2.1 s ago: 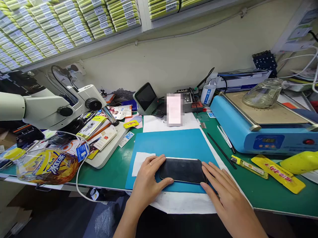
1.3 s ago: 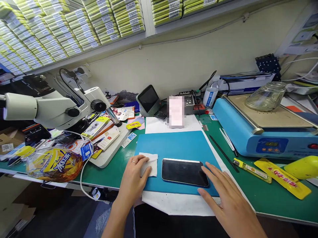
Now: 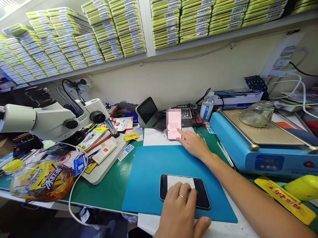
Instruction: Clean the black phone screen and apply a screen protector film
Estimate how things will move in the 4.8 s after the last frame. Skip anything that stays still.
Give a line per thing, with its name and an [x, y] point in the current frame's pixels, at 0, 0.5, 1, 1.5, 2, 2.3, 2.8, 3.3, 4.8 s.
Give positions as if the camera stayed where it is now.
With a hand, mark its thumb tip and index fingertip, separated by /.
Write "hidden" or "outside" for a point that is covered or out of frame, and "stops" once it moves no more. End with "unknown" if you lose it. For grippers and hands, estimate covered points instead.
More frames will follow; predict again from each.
white cleaning cloth: [180, 186] [174, 187] [184, 186] [187, 187] [190, 184] [183, 188] [163, 186] [186, 185] [175, 184]
left hand: [208, 217]/[200, 192] [196, 208]/[191, 199] [212, 214]/[201, 198] [224, 219]/[206, 200] [224, 211]/[208, 185] [215, 217]/[200, 202] [186, 207]/[176, 187] [220, 219]/[202, 189] [205, 208]/[194, 189]

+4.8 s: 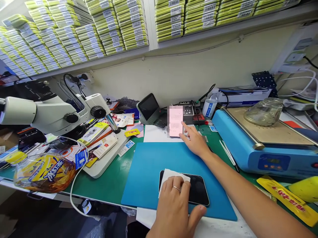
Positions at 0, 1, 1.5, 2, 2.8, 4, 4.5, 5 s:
white cleaning cloth: [174, 181] [191, 182] [168, 181] [191, 187] [191, 187] [196, 186] [165, 180] [163, 179]
left hand: [204, 205]/[193, 187] [230, 212]/[210, 189] [185, 199]/[185, 192] [226, 226]/[212, 200] [227, 224]/[210, 191] [239, 223]/[217, 199] [184, 195]/[181, 183] [183, 193]/[177, 176]

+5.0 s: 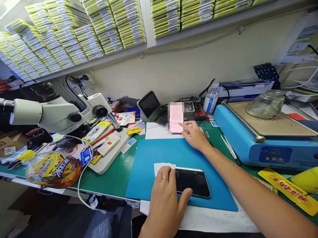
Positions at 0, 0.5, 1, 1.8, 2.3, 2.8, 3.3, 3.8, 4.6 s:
white cleaning cloth: [164, 174] [166, 172] [164, 170] [170, 174] [171, 175] [166, 171] [169, 173] [186, 180] [172, 171]
left hand: [185, 186]/[178, 171] [186, 194]/[178, 170] [183, 190]/[176, 168] [183, 195]/[180, 173] [180, 195]/[181, 174] [178, 190]/[172, 166] [188, 201]/[178, 171] [205, 218]/[195, 182] [187, 194]/[180, 169]

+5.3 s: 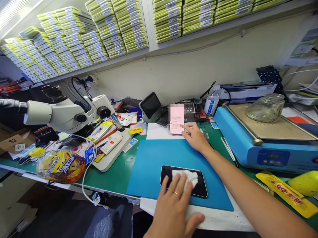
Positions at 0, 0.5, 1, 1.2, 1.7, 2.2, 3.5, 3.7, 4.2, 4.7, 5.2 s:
white cleaning cloth: [185, 179] [195, 180] [194, 178] [190, 182] [189, 178] [167, 171] [177, 177] [170, 174] [176, 176] [186, 178] [168, 173]
left hand: [199, 211]/[193, 181] [221, 217]/[208, 182] [219, 212]/[204, 179] [209, 216]/[200, 185] [219, 217]/[200, 178] [185, 194]/[175, 168] [193, 208]/[188, 179] [189, 196]/[182, 172] [191, 204]/[186, 177] [206, 213]/[197, 180] [181, 198]/[177, 174]
right hand: [183, 131]/[178, 126] [182, 131]/[178, 127] [182, 131]/[178, 128] [183, 130]/[181, 131] [182, 132]/[180, 134] [184, 130]/[181, 132] [185, 130]/[180, 125] [186, 129]/[183, 121] [184, 131]/[180, 123] [183, 131]/[179, 129] [179, 128]/[179, 128]

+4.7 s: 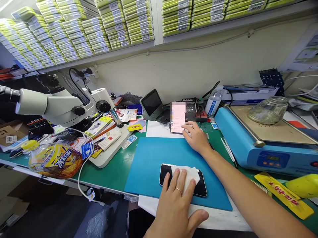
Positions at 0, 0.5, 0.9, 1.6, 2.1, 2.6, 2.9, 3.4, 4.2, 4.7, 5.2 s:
white cleaning cloth: [185, 177] [168, 172] [182, 173] [174, 173] [166, 170] [187, 179] [181, 175] [186, 172] [170, 168] [174, 176] [188, 171]
left hand: [205, 212]/[197, 180] [180, 196]/[177, 172] [205, 206]/[194, 174] [186, 200]/[184, 174] [178, 194]/[174, 170] [213, 219]/[199, 183] [197, 204]/[193, 177] [206, 199]/[196, 170] [194, 193]/[180, 166] [194, 215]/[182, 179] [222, 205]/[196, 167]
right hand: [184, 130]/[180, 128] [181, 127]/[180, 127] [182, 126]/[181, 126] [181, 128]/[180, 128] [181, 127]/[181, 126] [184, 128]/[183, 129] [184, 129]/[180, 123] [185, 129]/[185, 131] [183, 133]/[184, 139] [184, 134]/[185, 140] [175, 137]/[177, 143]

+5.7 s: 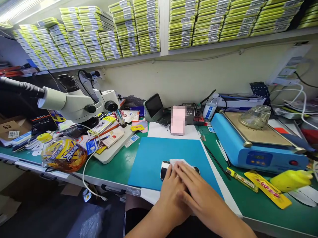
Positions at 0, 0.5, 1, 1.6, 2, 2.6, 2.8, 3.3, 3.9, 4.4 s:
white cleaning cloth: [180, 167] [187, 168] [191, 169] [194, 172] [191, 172] [185, 175] [186, 179] [193, 173] [190, 174] [190, 177]
left hand: [198, 193]/[197, 169] [205, 199]/[202, 172] [211, 199]/[207, 170] [214, 204]/[211, 175] [207, 204]/[206, 176] [178, 188]/[182, 173] [167, 183]/[168, 159] [169, 178]/[169, 163] [169, 181]/[167, 165] [168, 183]/[166, 167]
right hand: [177, 194]/[173, 165] [178, 189]/[178, 165] [184, 188]/[182, 164] [185, 192]/[185, 169] [180, 189]/[180, 168] [179, 197]/[179, 170] [180, 204]/[178, 175] [191, 202]/[188, 170] [188, 205]/[186, 174] [189, 206]/[185, 176]

